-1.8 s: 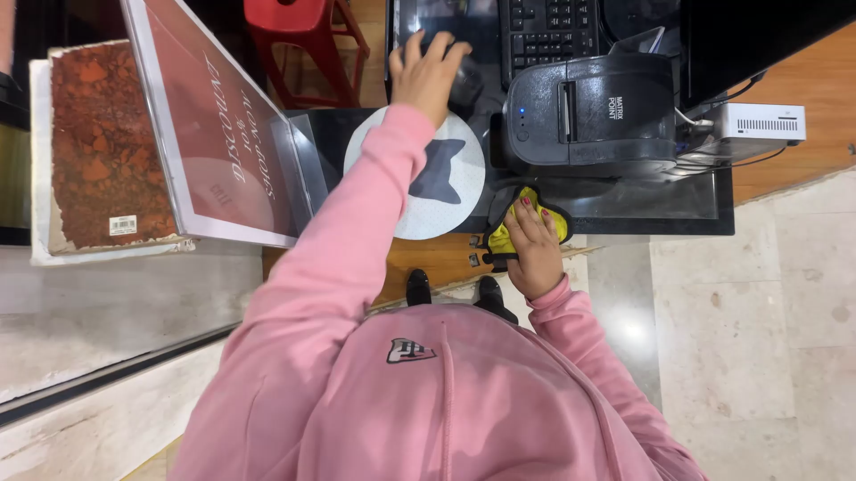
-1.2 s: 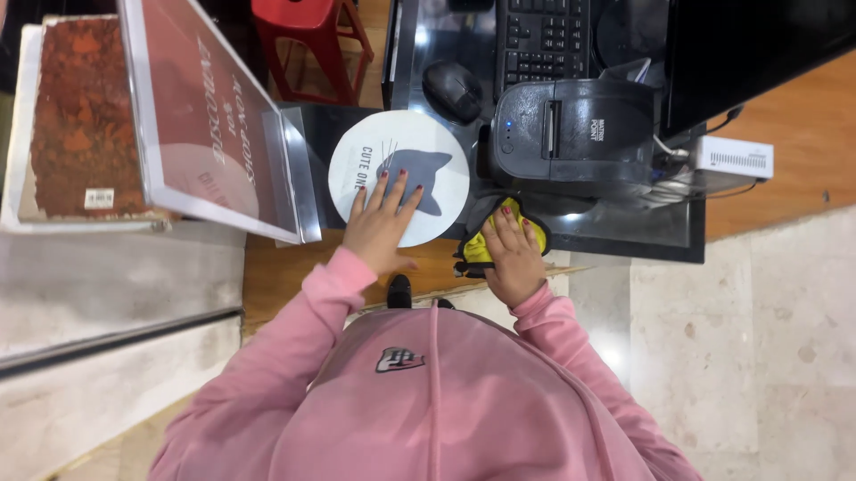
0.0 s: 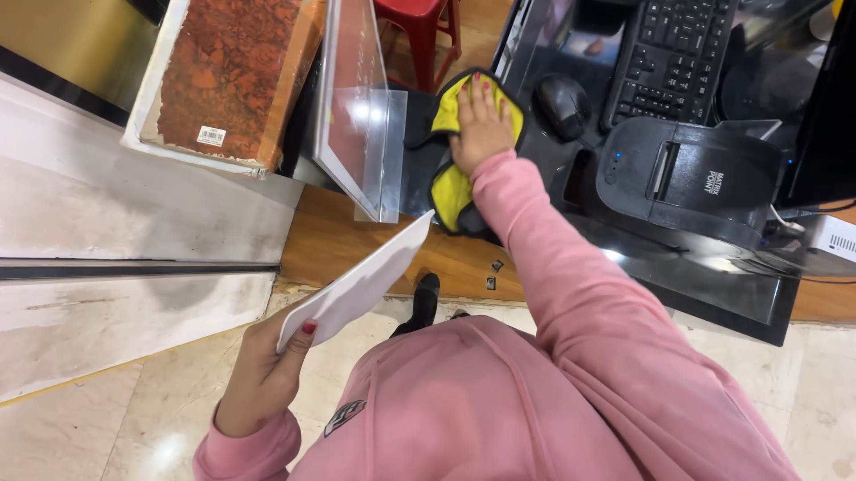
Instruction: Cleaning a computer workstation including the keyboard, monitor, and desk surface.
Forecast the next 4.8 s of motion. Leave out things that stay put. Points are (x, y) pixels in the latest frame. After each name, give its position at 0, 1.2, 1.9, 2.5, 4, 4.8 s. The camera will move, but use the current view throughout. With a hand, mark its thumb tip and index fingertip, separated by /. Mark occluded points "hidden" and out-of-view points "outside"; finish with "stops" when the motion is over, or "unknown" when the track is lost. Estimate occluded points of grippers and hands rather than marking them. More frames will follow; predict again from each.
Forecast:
yellow and grey cleaning cloth: (468, 150) (521, 220) (700, 311) (570, 285) (356, 146) (537, 393)
round white cat mouse pad: (358, 283) (488, 187) (506, 192) stops
acrylic discount sign stand: (358, 107) (358, 107) (358, 107) (327, 111) (143, 23) (717, 247)
left hand: (313, 321)/(325, 295) (436, 247)/(467, 202) (533, 286)/(531, 215) (330, 161)/(325, 158) (149, 108)/(142, 85) (643, 265)/(647, 242)
right hand: (454, 138)/(464, 86) (510, 218)/(543, 167) (685, 335)/(713, 290) (590, 285)/(583, 263) (314, 180)/(338, 128) (545, 417)/(549, 387)

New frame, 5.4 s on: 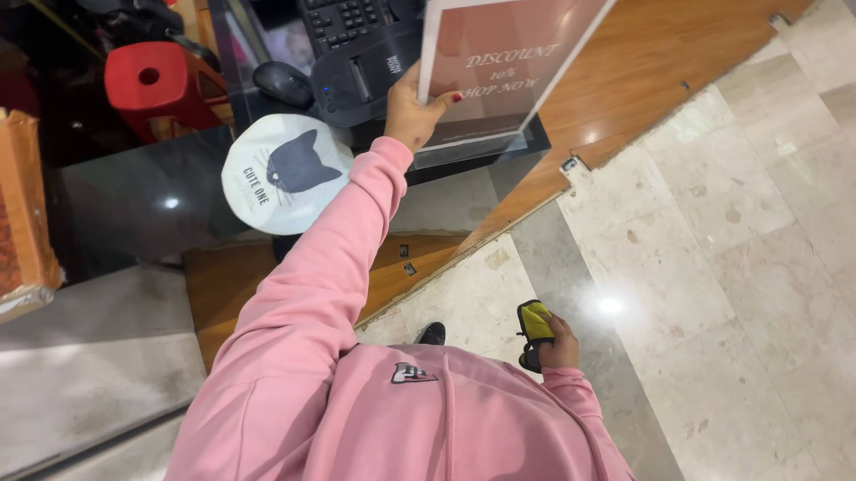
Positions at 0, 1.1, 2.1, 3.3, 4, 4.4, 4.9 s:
yellow and grey cleaning cloth: (534, 330) (394, 260) (267, 216) (610, 113) outside outside outside
round white cat mouse pad: (288, 174) (111, 147) (178, 150) (276, 190) (276, 190) hidden hidden
acrylic discount sign stand: (506, 69) (471, 111) stops
left hand: (462, 92)/(447, 63) (18, 198)/(13, 177) (123, 210)/(115, 156) (455, 216)/(447, 213) (599, 21)/(569, 11) outside outside
right hand: (551, 338)/(542, 312) (401, 257)/(397, 239) (277, 219)/(245, 197) (633, 106)/(627, 99) outside outside outside

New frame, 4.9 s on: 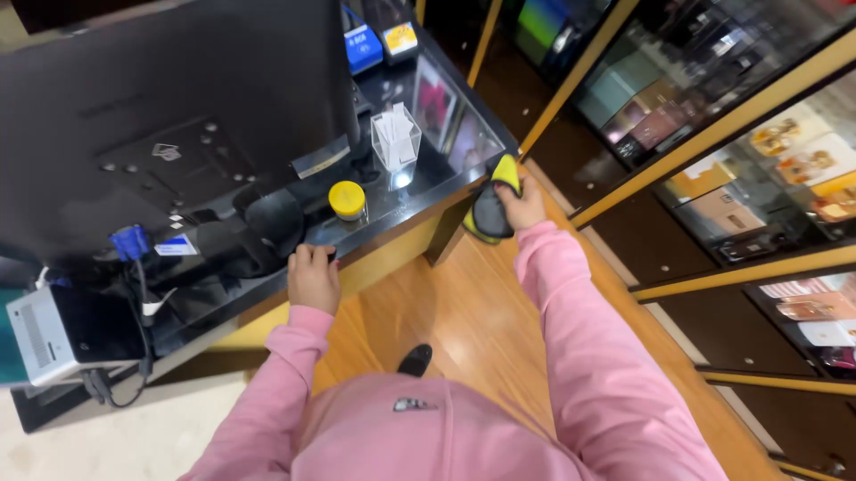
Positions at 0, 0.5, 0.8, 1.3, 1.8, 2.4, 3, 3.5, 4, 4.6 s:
yellow and grey cleaning cloth: (494, 202) (483, 131) (473, 130) (473, 130) (473, 130) (473, 130) (473, 130) (466, 121) (418, 174) (121, 458)
left hand: (339, 266)/(332, 253) (483, 185)/(470, 155) (467, 192)/(462, 165) (467, 184)/(463, 160) (470, 179)/(461, 157) (466, 172)/(458, 147) (462, 174)/(455, 150) (422, 257)/(413, 245) (226, 343)/(195, 359) (129, 449)/(98, 468)
right hand: (497, 183)/(505, 175) (494, 144)/(492, 98) (504, 144)/(504, 128) (512, 135)/(496, 129) (509, 142)/(500, 134) (509, 121)/(495, 111) (494, 130)/(484, 125) (479, 125)/(471, 85) (429, 203)/(417, 181) (310, 342)/(284, 320)

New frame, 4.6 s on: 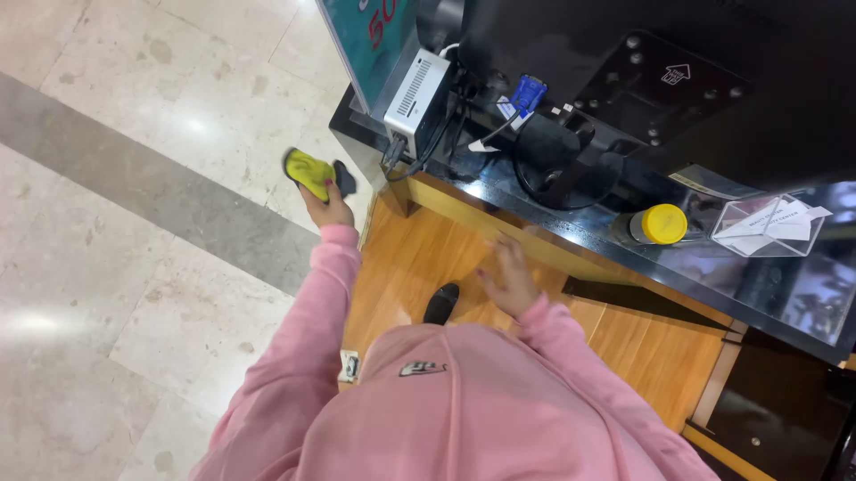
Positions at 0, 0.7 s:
yellow and grey cleaning cloth: (316, 174) (532, 247)
left hand: (329, 180)/(308, 168) (566, 262)/(551, 245)
right hand: (479, 271)/(488, 239) (644, 450)/(654, 442)

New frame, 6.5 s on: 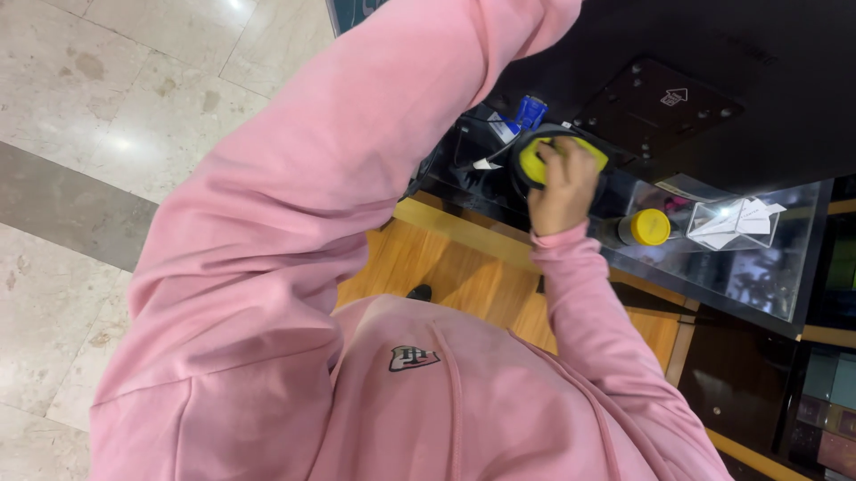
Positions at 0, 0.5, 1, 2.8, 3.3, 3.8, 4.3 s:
yellow and grey cleaning cloth: (558, 158) (557, 137) (534, 118) (479, 145) (487, 155) (498, 158) (505, 144)
right hand: (541, 179)/(547, 146) (559, 154)/(566, 115) (549, 148)/(544, 107) (490, 140)/(485, 133) (502, 148)/(492, 130) (525, 183)/(518, 161) (527, 189)/(518, 171)

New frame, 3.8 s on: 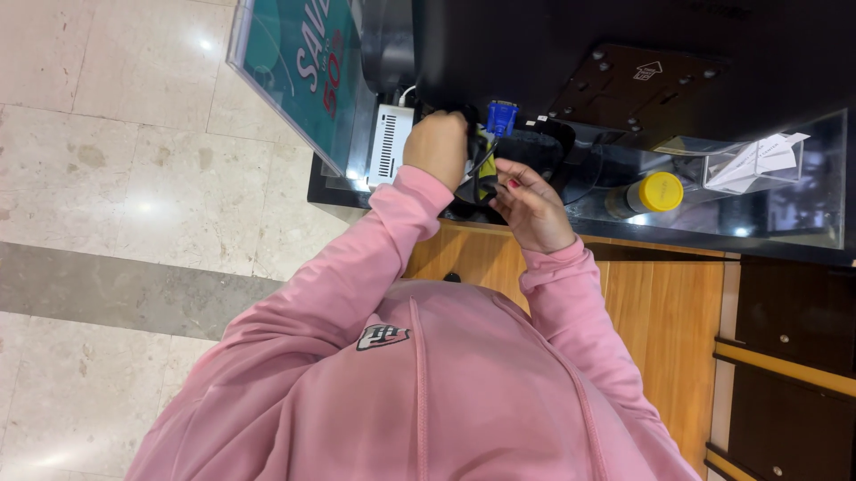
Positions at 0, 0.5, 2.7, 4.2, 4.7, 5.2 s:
yellow and grey cleaning cloth: (479, 167) (482, 154) (570, 161) (577, 209) (502, 185) (539, 220)
left hand: (460, 127)/(458, 130) (477, 113)/(466, 119) outside outside unknown
right hand: (513, 186)/(501, 164) (517, 191)/(503, 174) (554, 170)/(550, 143) (550, 242)/(557, 216) (476, 212)/(468, 187) (531, 263)/(517, 230)

